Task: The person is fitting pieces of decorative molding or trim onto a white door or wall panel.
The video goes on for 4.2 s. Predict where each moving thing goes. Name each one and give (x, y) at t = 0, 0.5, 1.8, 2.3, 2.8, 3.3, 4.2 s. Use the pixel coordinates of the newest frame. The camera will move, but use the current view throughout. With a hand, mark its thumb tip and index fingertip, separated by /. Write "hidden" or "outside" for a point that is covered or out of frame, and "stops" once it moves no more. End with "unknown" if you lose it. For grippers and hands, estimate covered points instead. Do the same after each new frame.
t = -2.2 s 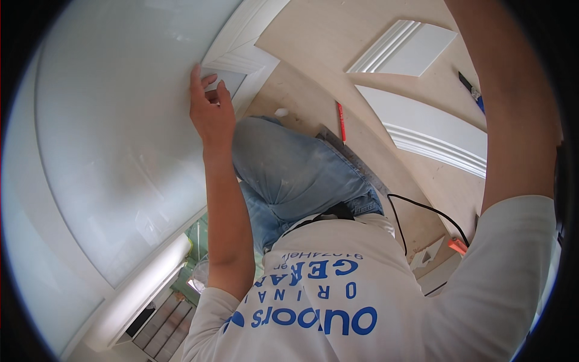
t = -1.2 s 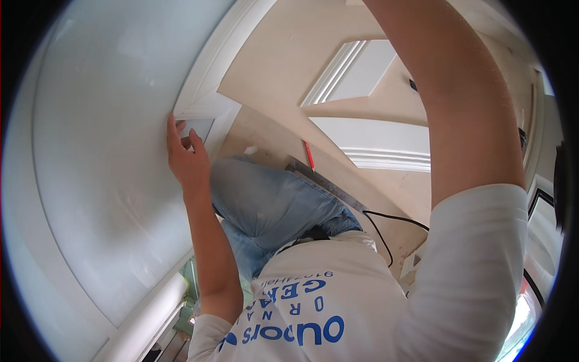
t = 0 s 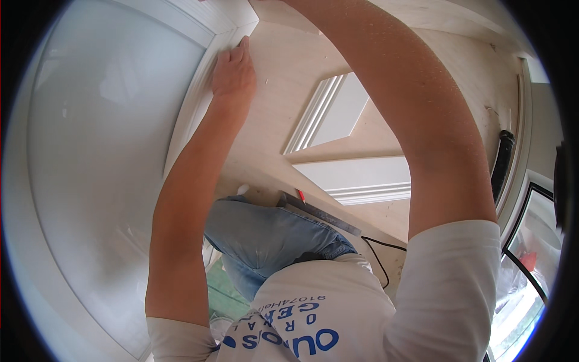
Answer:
long white mitered molding piece: (199, 96) (200, 96) (211, 94) (211, 94) (197, 114) (194, 117) (200, 99)
notched white molding piece: (231, 14) (230, 17) hidden outside outside outside (226, 18)
left hand: (241, 71)/(241, 51) (243, 74)/(242, 55) (224, 189)/(222, 181) (219, 162)/(217, 159) (178, 152)/(199, 168) (182, 162)/(184, 163) (188, 160)/(177, 146)

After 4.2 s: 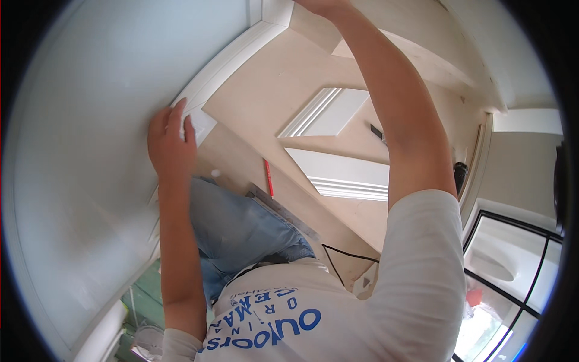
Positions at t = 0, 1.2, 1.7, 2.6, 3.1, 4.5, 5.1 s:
notched white molding piece: (278, 11) (275, 9) (274, 7) (274, 18) (274, 15) (272, 3) (266, 1)
left hand: (186, 117)/(183, 97) (216, 80)/(230, 54) (218, 79)/(229, 55) (217, 78)/(234, 55) (223, 74)/(237, 61) outside outside
right hand: outside outside outside outside outside outside (275, 41)/(289, 34)

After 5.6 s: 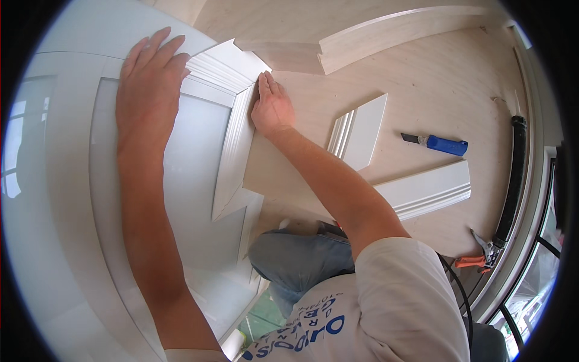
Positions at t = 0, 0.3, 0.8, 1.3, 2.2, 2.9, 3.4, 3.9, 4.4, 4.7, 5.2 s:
long white mitered molding piece: (234, 149) (235, 149) (234, 152) (234, 155) (226, 176) (224, 181) (227, 180) (228, 181) (231, 167) (232, 162) (236, 154)
notched white molding piece: (227, 67) (228, 67) (227, 67) (230, 67) (235, 78) stops
left hand: (178, 66)/(178, 56) (183, 72)/(179, 57) (184, 70)/(180, 56) (187, 74)/(186, 53) (229, 228)/(214, 223) (224, 211)/(217, 206) (219, 209)/(215, 209) (220, 204)/(215, 206) (219, 203)/(216, 207) (220, 198)/(214, 195) (239, 168)/(239, 152)
right hand: (262, 99)/(264, 75) (262, 98)/(263, 76) (261, 97)/(262, 73) (260, 100)/(259, 74) (265, 87)/(260, 67) (265, 86)/(262, 66) (268, 85)/(266, 65) (266, 86)/(265, 65) (242, 98)/(261, 71) (235, 105)/(261, 70) (234, 106)/(260, 72)

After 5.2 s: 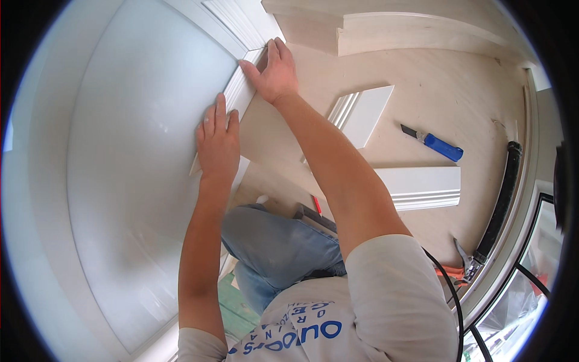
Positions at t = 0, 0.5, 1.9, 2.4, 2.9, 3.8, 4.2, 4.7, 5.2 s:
long white mitered molding piece: (233, 104) (232, 101) (228, 112) (224, 115) stops
notched white molding piece: (246, 22) (246, 22) (251, 22) (253, 22) (259, 32) (253, 33) (243, 32) (241, 24) (247, 26)
left hand: (230, 127)/(234, 110) (232, 126)/(238, 109) (205, 9)/outside (210, 9)/outside (213, 11)/outside (211, 12)/outside (202, 12)/outside (206, 9)/outside (189, 126)/(176, 108)
right hand: (241, 65)/(274, 42) (247, 61)/(274, 41) (249, 60)/(273, 44) (234, 92)/(261, 70) (231, 88)/(263, 67) (239, 64)/(272, 48) (239, 63)/(260, 40) (241, 56)/(252, 33) (248, 56)/(256, 33)

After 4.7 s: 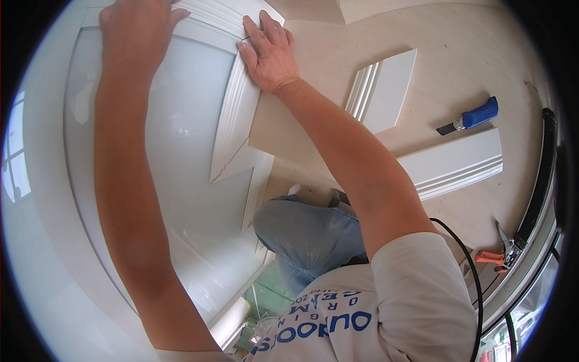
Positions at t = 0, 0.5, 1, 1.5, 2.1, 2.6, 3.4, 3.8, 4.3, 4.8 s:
long white mitered molding piece: (237, 110) (236, 113) (233, 121) (236, 122) (237, 125) (236, 127) (237, 120) stops
notched white molding piece: (228, 15) (237, 15) (255, 24) (258, 11) (256, 13) (253, 12) (247, 11) (239, 6) stops
left hand: (179, 13)/(172, 1) (198, 139)/(178, 124) (242, 189)/(213, 181) stops
right hand: (240, 48)/(246, 21) (248, 46)/(249, 20) (252, 45)/(252, 12) (259, 40)/(258, 8) (260, 40)/(260, 8) (256, 40)/(258, 8) (252, 45)/(254, 14) stops

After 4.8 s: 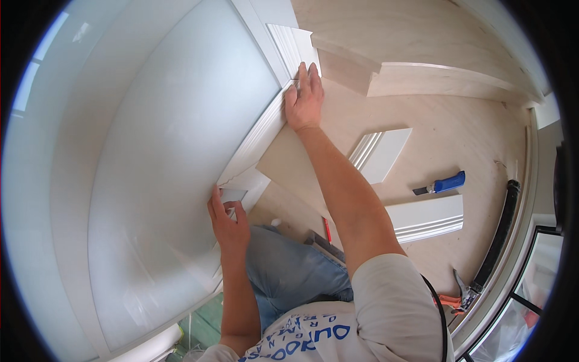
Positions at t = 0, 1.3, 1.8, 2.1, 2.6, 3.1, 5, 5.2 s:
short white mitered molding piece: (379, 155) (379, 155) (379, 155) (379, 155) (379, 155) (379, 155) (306, 11) (304, 14)
long white mitered molding piece: (259, 138) (258, 140) (257, 143) (255, 145) (255, 144) (257, 142) (269, 127) (269, 127)
notched white molding piece: (295, 49) (298, 47) (304, 57) (304, 57) (304, 56) (298, 49) stops
left hand: (236, 204)/(215, 184) (287, 240)/(284, 226) (289, 235)/(291, 226) (291, 236)/(293, 225) (289, 225)/(290, 212) (270, 80)/(282, 59) (269, 84)/(278, 51) (269, 84)/(277, 52)
right hand: (291, 89)/(302, 64) (292, 88)/(305, 63) (294, 85)/(307, 62) (295, 84)/(309, 59) (295, 85)/(308, 63) (293, 89)/(304, 66) (339, 23)/outside (326, 23)/outside

